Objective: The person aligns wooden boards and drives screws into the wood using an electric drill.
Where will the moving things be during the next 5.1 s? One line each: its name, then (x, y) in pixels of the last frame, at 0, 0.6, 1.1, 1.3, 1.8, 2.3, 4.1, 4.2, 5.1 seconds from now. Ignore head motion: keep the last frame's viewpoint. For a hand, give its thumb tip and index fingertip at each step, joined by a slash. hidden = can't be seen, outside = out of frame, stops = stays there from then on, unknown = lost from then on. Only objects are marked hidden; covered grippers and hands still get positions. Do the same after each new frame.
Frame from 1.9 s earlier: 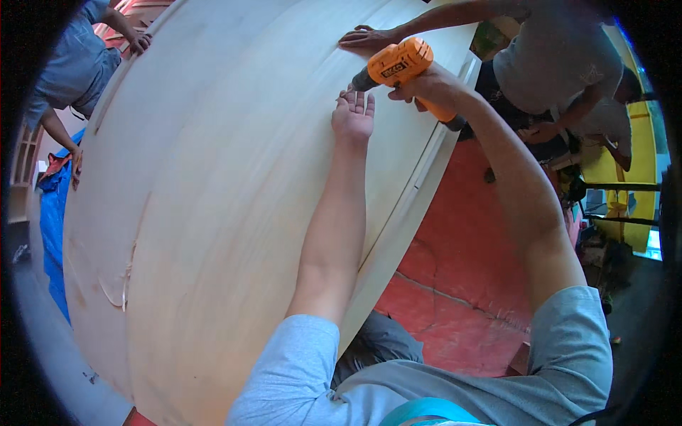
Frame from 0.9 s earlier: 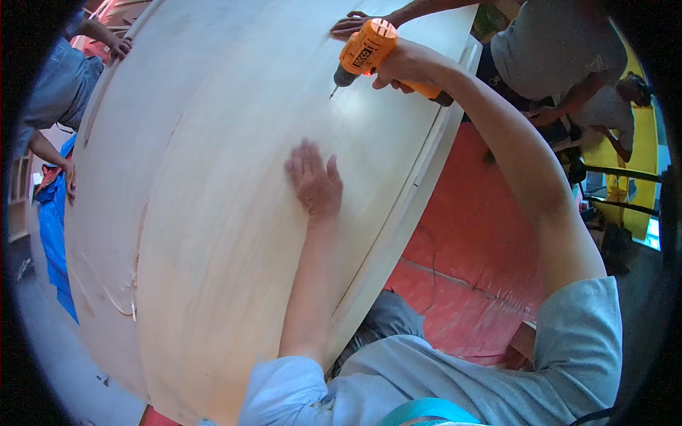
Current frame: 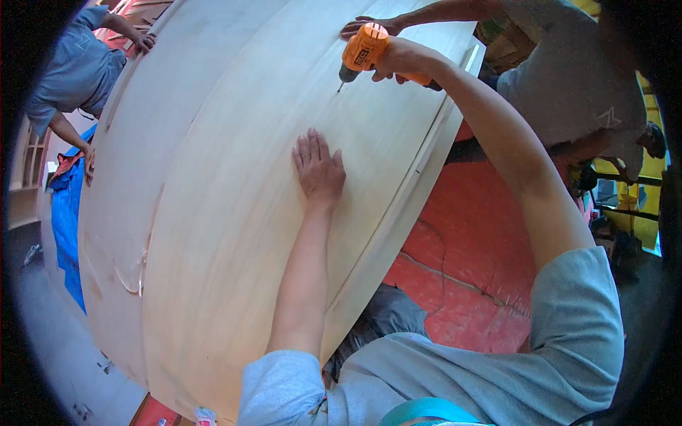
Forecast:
orange cordless drill: (365, 49) (378, 79) (326, 349) (323, 382) (353, 372) (342, 378) (333, 382) stops
long narrow wooden strip: (391, 208) (391, 208) (391, 208) (391, 208) (391, 208) (286, 325) (260, 318) stops
black screw: (338, 93) (351, 104) (280, 347) (288, 381) (287, 376) (287, 371) (281, 363) stops
left hand: (338, 151)/(317, 132) (327, 290)/(311, 277) (307, 387)/(303, 382) (289, 398)/(283, 394) (272, 389)/(262, 385) (280, 370)/(272, 368) (280, 366)/(266, 363) (279, 365)/(266, 363) (277, 363)/(260, 360)
right hand: (374, 79)/(375, 67) (380, 105)/(383, 93) (325, 360)/(320, 351) (324, 391)/(315, 381) (342, 382)/(345, 375) (331, 385)/(330, 382) (320, 389)/(317, 387) stops

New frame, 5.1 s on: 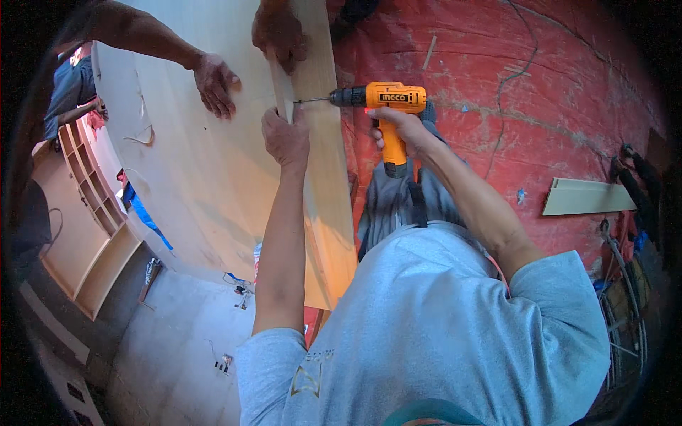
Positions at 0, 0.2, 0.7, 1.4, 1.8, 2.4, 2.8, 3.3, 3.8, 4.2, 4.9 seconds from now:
orange cordless drill: (391, 97) (390, 95) (390, 96) (389, 96) (389, 97) (390, 99) (390, 99) (390, 97) (392, 91) (400, 93) (401, 81)
long narrow wooden strip: (285, 91) (283, 92) (282, 93) (282, 91) (280, 90) (279, 89) (277, 89) (274, 95) (267, 109) (262, 131) (306, 157)
black screw: (299, 102) (298, 103) (297, 104) (299, 102) (298, 99) (296, 98) (294, 99) (293, 104) (260, 109) stops
left hand: (302, 108)/(276, 112) (302, 109)/(275, 114) (301, 109)/(274, 113) (297, 109)/(273, 114) (297, 108)/(271, 112) (297, 108)/(272, 114) (294, 109)/(269, 114) (289, 110)/(267, 115) (288, 109)/(268, 114) (288, 179)/(275, 180) (334, 291)/(333, 290)
right hand: (370, 113)/(372, 116) (372, 112)/(371, 116) (371, 112)/(375, 115) (369, 111)/(368, 118) (368, 112)/(368, 117) (370, 113)/(370, 118) (370, 112)/(370, 118) (372, 110)/(370, 115) (375, 105)/(374, 109) (385, 108)/(386, 113) (396, 98)/(397, 100)

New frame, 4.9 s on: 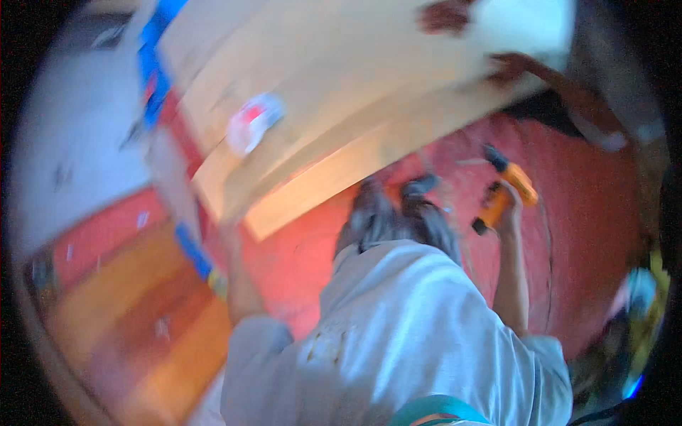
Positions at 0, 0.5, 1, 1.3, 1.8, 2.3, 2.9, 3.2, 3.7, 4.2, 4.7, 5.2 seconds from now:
orange cordless drill: (516, 182) (523, 202) (525, 198) (522, 196) (526, 200) (524, 187) (519, 184) (519, 183) (521, 183) stops
long narrow wooden strip: (368, 115) (437, 93) (440, 101) (437, 99) (448, 101) (450, 100) (423, 83) (422, 83) (422, 91) (422, 95) (422, 99) (419, 103)
black screw: (498, 91) (498, 91) (498, 91) (498, 91) (498, 91) (498, 91) (498, 91) (498, 91) (518, 111) stops
left hand: (232, 222)/(229, 221) (223, 210)/(233, 209) (223, 220)/(232, 219) (223, 222)/(231, 220) (224, 221)/(231, 220) (218, 216)/(221, 222) (207, 208)/(214, 215) stops
right hand: (503, 183)/(496, 182) (513, 203)/(505, 202) (513, 195)/(504, 193) (511, 194)/(502, 194) (511, 194)/(504, 192) (509, 176)/(505, 171) (504, 177)/(498, 168) (504, 177)/(498, 166) (505, 177)/(499, 174) stops

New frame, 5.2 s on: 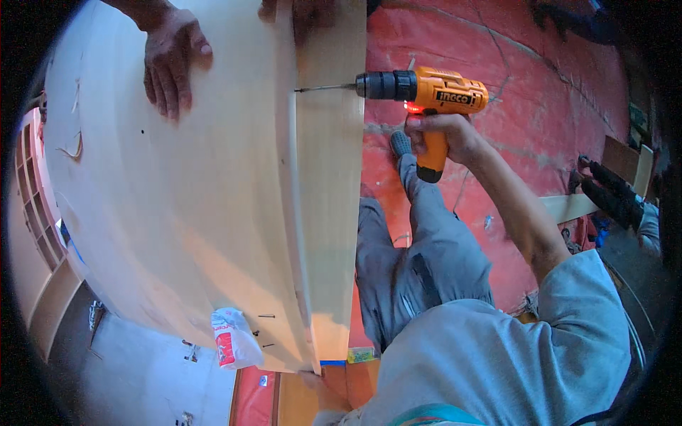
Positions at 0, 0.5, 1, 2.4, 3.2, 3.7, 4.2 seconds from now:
orange cordless drill: (442, 92) (436, 91) (433, 88) (466, 214) (481, 153) (464, 147) (426, 91)
long narrow wooden strip: (288, 128) (281, 131) (280, 130) (272, 200) stops
black screw: hidden hidden hidden (284, 265) (328, 144) (318, 126) (279, 95)
left hand: (295, 368)/(304, 364) (293, 373)/(301, 366) (297, 369)/(305, 367) (277, 284)/(275, 275) (343, 157)/(339, 151) (332, 128)/(329, 124) (293, 92)/(302, 94)
right hand: (413, 122)/(411, 123) (405, 122)/(403, 117) (407, 121)/(401, 115) (440, 245)/(437, 235) (458, 187)/(450, 179) (442, 174)/(435, 170) (405, 117)/(399, 115)

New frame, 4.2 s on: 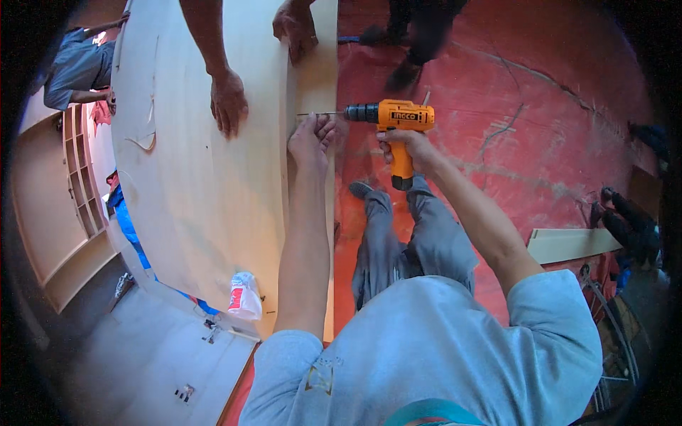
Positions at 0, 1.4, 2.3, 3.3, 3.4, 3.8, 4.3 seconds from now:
orange cordless drill: (401, 116) (402, 117) (401, 122) (392, 123) (409, 136) (484, 187) (466, 192)
long narrow wooden strip: (290, 117) (290, 117) hidden (296, 109) (286, 293) stops
left hand: (311, 114)/(318, 116) (315, 132)/(312, 132) unknown
right hand: (382, 136)/(380, 134) (381, 138)/(383, 139) (379, 143)/(382, 141) (376, 146)/(375, 138) (392, 156)/(391, 149) (469, 203)/(469, 197) (458, 212)/(459, 207)

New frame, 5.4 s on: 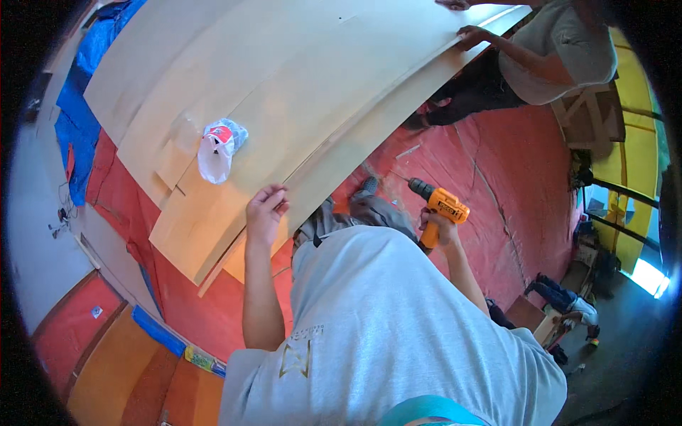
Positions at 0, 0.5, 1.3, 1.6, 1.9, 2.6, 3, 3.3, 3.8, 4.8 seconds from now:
orange cordless drill: (445, 206) (448, 206) (439, 217) (420, 236) (408, 256) (400, 260) (400, 254) (401, 252) (392, 253) (339, 268)
long narrow wooden strip: (346, 130) (346, 130) (346, 130) (346, 130) (346, 130) (344, 127) (340, 137) (341, 144) (348, 137) (282, 133)
black screw: (285, 189) (352, 170) (332, 196) (326, 196) (334, 192) (346, 187) (336, 197) (330, 203) (317, 215) (279, 223)
left hand: (281, 193)/(281, 187) (345, 171)/(351, 162) (346, 194)/(352, 192) (343, 209)/(350, 204) (318, 248)/(313, 231) (262, 223)/(239, 206) (273, 220)/(251, 200) (255, 216)/(256, 214) (264, 208)/(267, 208) (227, 211)/(236, 204)
right hand: (426, 217)/(427, 210) (426, 223)/(423, 211) (416, 236)/(415, 225) (400, 256)/(394, 247) (391, 270)/(384, 261) (388, 272)/(381, 265) (389, 268)/(382, 262) (389, 267)/(382, 261) (377, 269)/(372, 263) (322, 280)/(320, 272)

